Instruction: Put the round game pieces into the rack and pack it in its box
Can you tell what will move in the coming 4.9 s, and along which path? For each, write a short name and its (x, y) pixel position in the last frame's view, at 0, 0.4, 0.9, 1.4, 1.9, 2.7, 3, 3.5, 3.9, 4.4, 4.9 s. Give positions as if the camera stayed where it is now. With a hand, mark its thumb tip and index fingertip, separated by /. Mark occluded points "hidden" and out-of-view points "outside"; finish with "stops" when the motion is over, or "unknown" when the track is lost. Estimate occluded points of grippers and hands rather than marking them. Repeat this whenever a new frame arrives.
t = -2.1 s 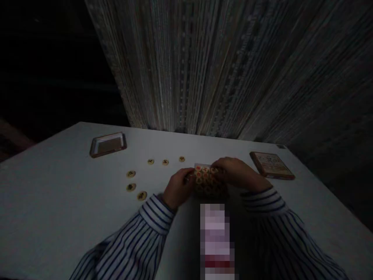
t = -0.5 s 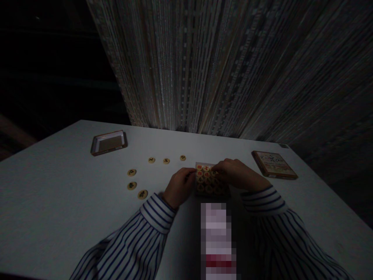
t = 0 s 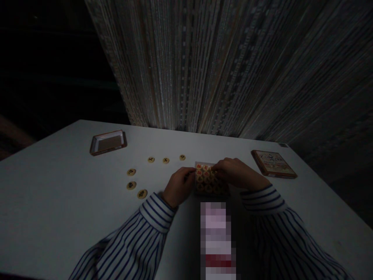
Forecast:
right hand: (218, 173)/(213, 173) (219, 173)/(214, 174) (219, 174)/(214, 175) (219, 174)/(212, 172) (219, 174)/(212, 174) (222, 164)/(218, 165) (222, 163)/(218, 163) (218, 168)/(213, 166) (219, 178)/(214, 174) (231, 177)/(223, 171) (239, 174)/(230, 169)

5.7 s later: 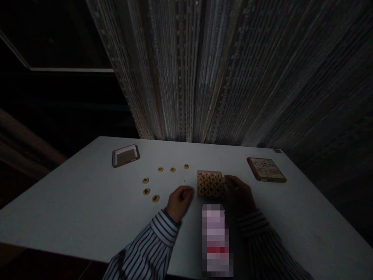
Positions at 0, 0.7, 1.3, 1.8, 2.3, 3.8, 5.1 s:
round wooden chess piece: (146, 180) (146, 180) (146, 180) (145, 181) (147, 182) (148, 179) (167, 178)
left hand: (191, 192)/(192, 191) (168, 198)/(170, 197) (142, 193)/(144, 192) (137, 185)/(139, 180) (142, 184)/(145, 178) (143, 183)/(141, 177) (164, 182)/(161, 174)
right hand: (227, 180)/(223, 178) (206, 172)/(204, 170) (171, 180)/(168, 179) (162, 180)/(161, 180) (162, 182)/(161, 182) (168, 184)/(166, 182) (186, 179)/(182, 175)

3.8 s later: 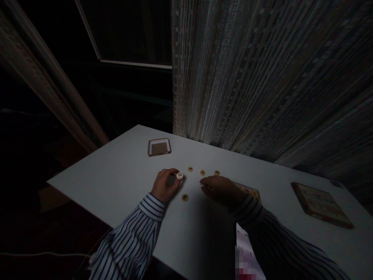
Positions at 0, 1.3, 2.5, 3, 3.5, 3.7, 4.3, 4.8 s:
round wooden chess piece: (180, 176) (202, 180) (226, 176) (239, 171) (248, 170) stops
left hand: (179, 179)/(178, 172) (204, 185)/(203, 176) (231, 181)/(231, 171) (246, 175)/(245, 165) (255, 172)/(254, 165) (254, 172)/(254, 166) (250, 168)/(252, 168) (252, 168)/(252, 168)
right hand: (204, 188)/(200, 184) (226, 188)/(220, 183) (257, 177)/(249, 171) (257, 169)/(250, 165) (261, 167)/(254, 167) (260, 167)/(253, 167) (258, 168)/(252, 167) (257, 170)/(250, 169)

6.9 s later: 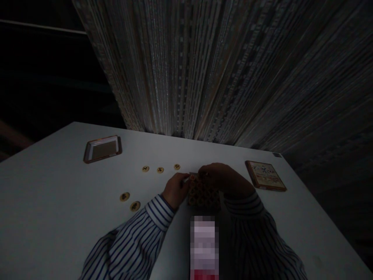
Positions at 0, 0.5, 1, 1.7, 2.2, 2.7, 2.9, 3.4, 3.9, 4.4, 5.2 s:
left hand: (190, 180)/(190, 176) (189, 183)/(191, 177) (188, 183)/(191, 177) (189, 184)/(190, 178) (189, 184)/(190, 178) (189, 184)/(190, 179) (189, 184)/(190, 178) (189, 184)/(190, 178) (189, 183)/(190, 178) (189, 183)/(190, 178) (185, 190)/(187, 183)
right hand: (205, 179)/(200, 178) (200, 181)/(200, 182) (198, 181)/(199, 182) (198, 182)/(198, 182) (198, 182)/(197, 182) (199, 183)/(198, 184) (199, 183)/(198, 184) (199, 183)/(199, 184) (200, 182)/(198, 182) (205, 176)/(202, 176) (225, 188)/(220, 182)

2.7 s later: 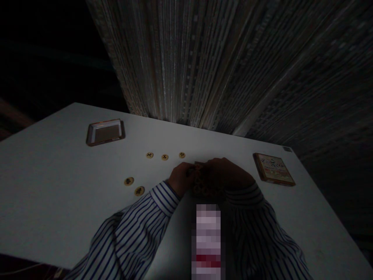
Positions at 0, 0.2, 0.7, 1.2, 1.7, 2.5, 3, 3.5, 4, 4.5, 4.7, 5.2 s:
left hand: (195, 172)/(196, 168) (195, 173)/(196, 167) (195, 172)/(196, 167) (195, 172)/(196, 167) (195, 172)/(196, 167) (191, 178)/(193, 171) (194, 186)/(197, 177) (193, 188)/(198, 179) stops
right hand: (205, 172)/(204, 173) (206, 172)/(204, 173) (206, 172)/(205, 173) (207, 171)/(204, 172) (213, 166)/(210, 165) (234, 179)/(228, 172) (230, 184)/(221, 177) (228, 184)/(221, 176) stops

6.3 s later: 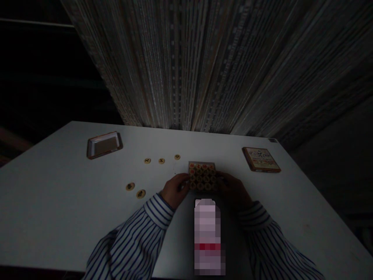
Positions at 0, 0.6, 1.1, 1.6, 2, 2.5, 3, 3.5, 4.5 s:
left hand: (187, 184)/(192, 178) (187, 183)/(188, 181) (186, 183)/(187, 182) (185, 183)/(187, 182) (171, 192)/(174, 191) (133, 203)/(136, 198) (125, 208)/(129, 200) (122, 209)/(127, 201) (120, 209)/(128, 200)
right hand: (218, 178)/(212, 172) (218, 178)/(214, 172) (218, 177)/(215, 173) (222, 176)/(218, 172) (219, 176)/(216, 172) (202, 183)/(200, 179) (170, 187)/(167, 183) (149, 200)/(146, 192) (134, 198)/(138, 196)

